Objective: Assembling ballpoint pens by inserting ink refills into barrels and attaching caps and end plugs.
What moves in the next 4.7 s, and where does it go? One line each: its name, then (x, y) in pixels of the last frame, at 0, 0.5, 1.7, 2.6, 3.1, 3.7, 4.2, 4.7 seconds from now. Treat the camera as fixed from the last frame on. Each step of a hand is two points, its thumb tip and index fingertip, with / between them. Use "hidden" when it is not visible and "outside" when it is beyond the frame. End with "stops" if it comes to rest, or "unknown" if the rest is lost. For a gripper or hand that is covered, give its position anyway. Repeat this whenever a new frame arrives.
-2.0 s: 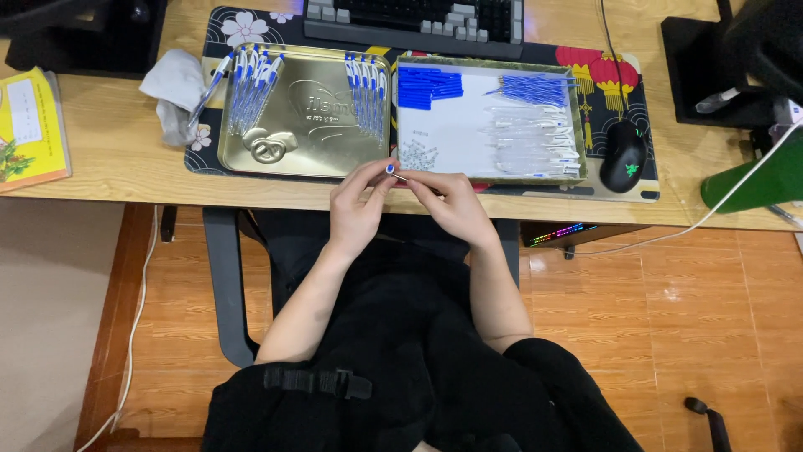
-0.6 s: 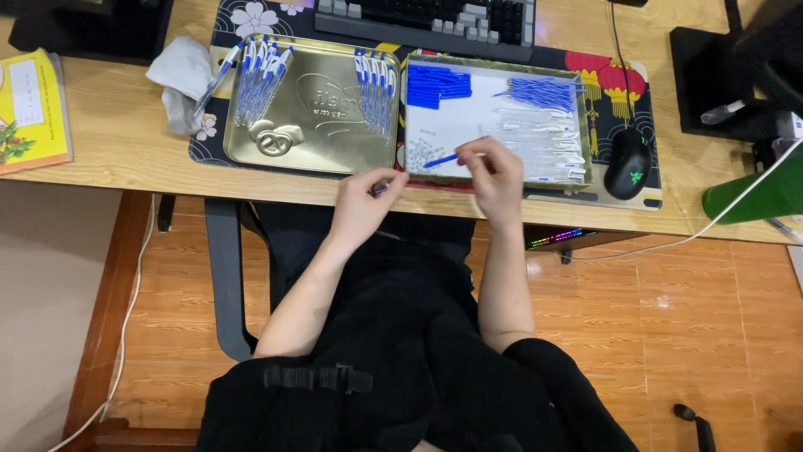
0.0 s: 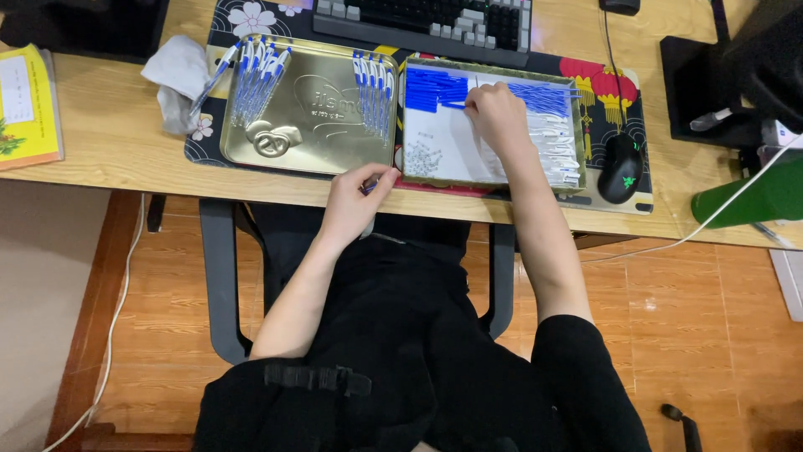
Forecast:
clear pen barrel with white clip: (369, 183) (363, 185) (486, 91) (541, 129) hidden hidden hidden hidden
blue ink refill: hidden hidden (426, 159) (414, 142) (413, 141) (423, 148) (517, 92) hidden
left hand: (394, 173)/(400, 177) (388, 170)/(399, 166) (411, 187)/(414, 173) (403, 175)/(406, 163) (393, 171)/(398, 160) (410, 183)/(413, 170) (316, 326)/(371, 306) (300, 361)/(375, 338)
right hand: (471, 110)/(471, 108) (468, 96)/(471, 95) (460, 118)/(457, 114) (555, 135)/(553, 124) (454, 128)/(442, 132) (411, 158)/(413, 166) (528, 92)/(532, 86) (533, 173)/(509, 171)

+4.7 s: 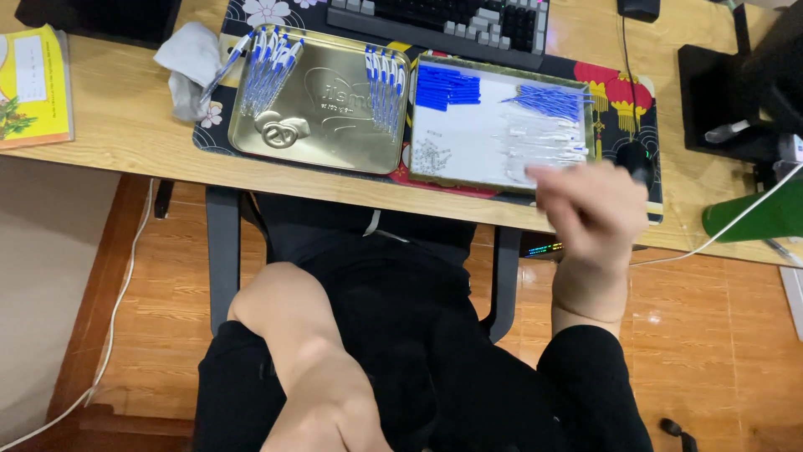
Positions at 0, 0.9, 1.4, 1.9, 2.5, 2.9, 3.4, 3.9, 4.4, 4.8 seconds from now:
thin metal pin tool: hidden (664, 239) hidden hidden (517, 151) (511, 182) (445, 197) (445, 204) stops
clear pen barrel with white clip: hidden hidden hidden (370, 108) (372, 105) (352, 89) (406, 173) (406, 184) (407, 190) (413, 195)
blue pen plunger: hidden hidden hidden hidden hidden (363, 61) (410, 158) (388, 171) (392, 186) (397, 177)
left hand: (325, 368)/(398, 347) (364, 86)/(367, 74) (380, 90)/(375, 79) (364, 92)/(364, 80) (375, 102)/(369, 100) (353, 102)/(354, 88) (403, 182)/(403, 161) (412, 189)/(406, 161) (411, 192)/(408, 175) (418, 196)/(411, 171)
right hand: (557, 187)/(531, 183) (641, 235)/(626, 195) (561, 176)/(545, 156) (541, 160)/(520, 171) (513, 161)/(521, 142) (511, 167)/(505, 143) (416, 197)/(409, 188) (421, 193)/(421, 186) (419, 196)/(414, 191) (422, 198)/(418, 193)

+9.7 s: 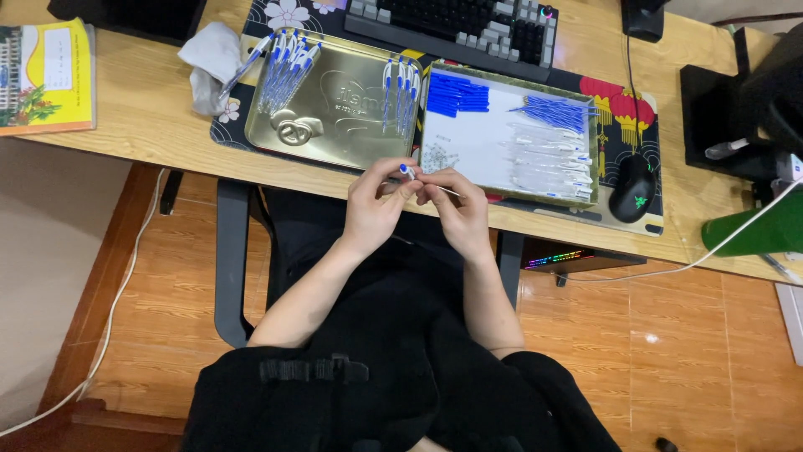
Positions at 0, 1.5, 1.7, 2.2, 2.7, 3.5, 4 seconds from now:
thin metal pin tool: (447, 191) (488, 88) (465, 69) hidden hidden hidden hidden
clear pen barrel with white clip: (412, 176) (385, 181) (386, 180) (408, 196) (444, 142) (550, 108) (569, 153)
blue pen plunger: (404, 168) (461, 84) (450, 79) hidden hidden hidden hidden
left hand: (418, 178)/(413, 160) (412, 168)/(422, 173) (412, 167)/(423, 169) (394, 158)/(404, 157) (409, 170)/(415, 165) (431, 180)/(436, 168) (432, 176)/(437, 166)
right hand: (427, 184)/(418, 176) (473, 84)/(469, 81) (460, 74)/(460, 77) (452, 124)/(434, 130) (424, 164)/(429, 149) (561, 123)/(567, 114) (582, 163)/(583, 153)

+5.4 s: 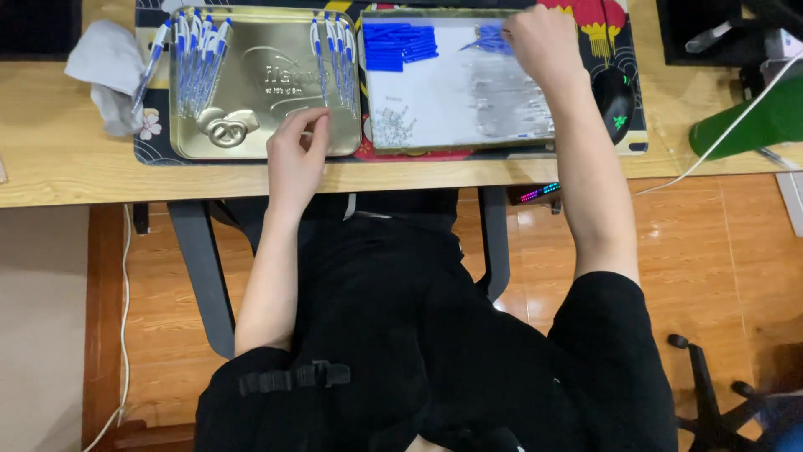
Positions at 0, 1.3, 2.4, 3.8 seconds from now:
thin metal pin tool: hidden (525, 20) hidden (385, 169)
blue ink refill: (489, 41) (476, 33) hidden hidden
blue and white ballpoint pen: (319, 60) (314, 62) (400, 149) (364, 149)
left hand: (323, 121)/(332, 110) (308, 93)/(310, 68) (373, 174)/(385, 154) (366, 165)/(365, 145)
right hand: (515, 31)/(517, 47) (516, 24)/(517, 16) (396, 149)/(382, 139) (403, 150)/(387, 158)

